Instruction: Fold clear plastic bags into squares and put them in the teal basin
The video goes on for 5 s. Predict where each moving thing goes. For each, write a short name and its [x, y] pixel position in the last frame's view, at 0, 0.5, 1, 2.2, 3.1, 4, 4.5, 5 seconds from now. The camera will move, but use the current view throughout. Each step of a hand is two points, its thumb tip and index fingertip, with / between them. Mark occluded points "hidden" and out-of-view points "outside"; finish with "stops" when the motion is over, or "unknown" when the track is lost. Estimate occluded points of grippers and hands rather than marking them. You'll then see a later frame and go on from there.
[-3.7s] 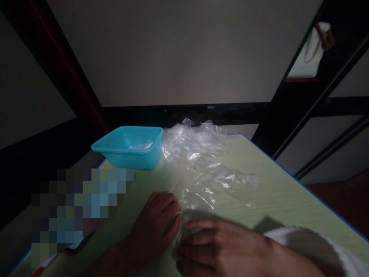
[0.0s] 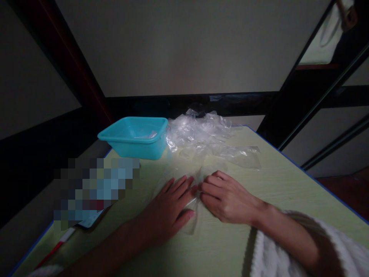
clear plastic bag: [190, 195] [189, 195] [189, 195] [189, 193] [197, 189] [191, 186] stops
left hand: [190, 211]/[199, 188] [189, 211]/[198, 188] [190, 212]/[198, 188] [189, 212]/[199, 192] [190, 221]/[194, 196] [193, 212]/[202, 203] [194, 211]/[201, 202] [196, 216]/[206, 207]
right hand: [201, 197]/[205, 203] [196, 196]/[199, 201] [196, 197]/[199, 201] [196, 194]/[200, 202] [219, 174]/[217, 190] [200, 192]/[191, 176] [200, 192]/[193, 175] [200, 189]/[191, 172]

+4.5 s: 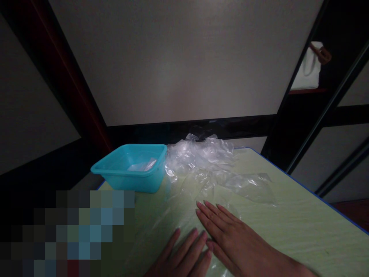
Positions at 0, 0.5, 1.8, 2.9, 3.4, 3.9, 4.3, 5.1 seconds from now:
clear plastic bag: [193, 229] [192, 230] [204, 242] [209, 247] [210, 252] [205, 257] [202, 251] [199, 247]
left hand: [199, 272]/[207, 255] outside/[214, 263] outside/[198, 233] outside/[208, 258] outside/[205, 260] [189, 262]/[204, 251] [188, 261]/[201, 258] [190, 263]/[200, 268]
right hand: [205, 242]/[195, 214] [205, 237]/[192, 210] [208, 235]/[196, 210] [205, 233]/[196, 210] [204, 231]/[194, 212] [204, 266]/[199, 260] outside outside

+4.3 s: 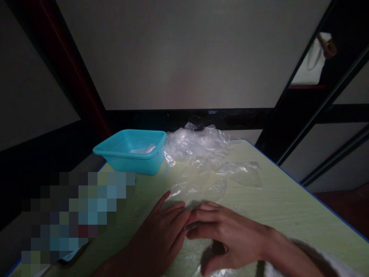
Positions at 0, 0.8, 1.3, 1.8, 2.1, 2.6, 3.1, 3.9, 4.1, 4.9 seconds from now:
clear plastic bag: [196, 220] [193, 218] [193, 217] [194, 213] [194, 213] [196, 211] [184, 213] [190, 217] [189, 218] [193, 214]
left hand: [184, 226]/[195, 225] [185, 228]/[193, 232] [184, 230]/[195, 231] outside/[203, 225] [188, 248]/[201, 213] [182, 219]/[186, 226] [168, 189]/[175, 194] [175, 215]/[189, 198] [180, 224]/[194, 212] [187, 236]/[198, 222]
right hand: outside/[184, 243] [208, 262]/[188, 253] [197, 236]/[197, 238] [200, 222]/[200, 228] [204, 213]/[199, 216] [225, 216]/[213, 209] [221, 215]/[207, 213] [199, 232]/[191, 230] [198, 229]/[195, 231] [198, 231]/[198, 233]

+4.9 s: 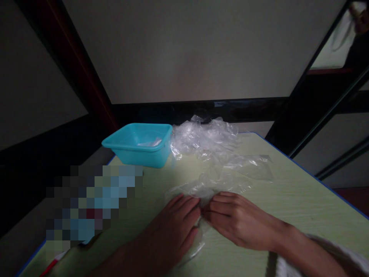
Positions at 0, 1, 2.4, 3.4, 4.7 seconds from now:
left hand: [195, 227]/[206, 213] [195, 227]/[204, 216] [195, 227]/[205, 215] [197, 227]/[204, 212] [201, 235]/[208, 218]
right hand: [207, 222]/[206, 224] [206, 221]/[207, 223] [207, 222]/[207, 223] [207, 220]/[208, 223] [207, 214]/[205, 215]

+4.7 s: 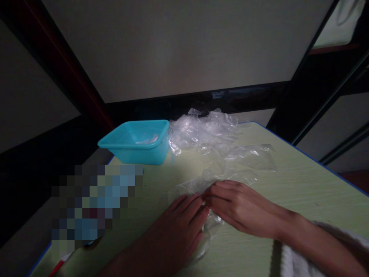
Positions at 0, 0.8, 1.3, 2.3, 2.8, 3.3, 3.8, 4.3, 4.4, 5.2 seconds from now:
left hand: [204, 228]/[211, 211] [203, 229]/[210, 211] [203, 229]/[210, 209] [204, 230]/[210, 210] [204, 229]/[210, 209] [204, 230]/[210, 210] [203, 229]/[209, 210] [204, 231]/[210, 210] [204, 231]/[209, 211] [197, 222]/[204, 202]
right hand: [209, 207]/[208, 208] [210, 208]/[205, 207] [209, 204]/[204, 199] [210, 204]/[206, 194] [211, 203]/[205, 193] [211, 204]/[206, 194] [211, 206]/[206, 197] [210, 205]/[206, 196] [211, 205]/[205, 196] [211, 203]/[205, 193]

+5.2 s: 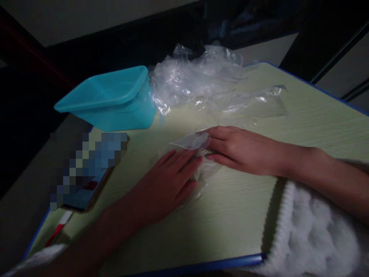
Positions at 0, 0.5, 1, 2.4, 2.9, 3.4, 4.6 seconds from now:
left hand: [193, 178]/[200, 159] [194, 181]/[198, 157] [199, 194]/[200, 156] [194, 181]/[195, 157] [185, 166]/[193, 160] [186, 169]/[193, 164] [186, 167]/[192, 161]
right hand: [207, 159]/[201, 151] [207, 162]/[201, 148] [206, 168]/[196, 141] [213, 147]/[204, 150] [207, 183]/[206, 182] [197, 187]/[197, 181] [210, 204]/[204, 184]

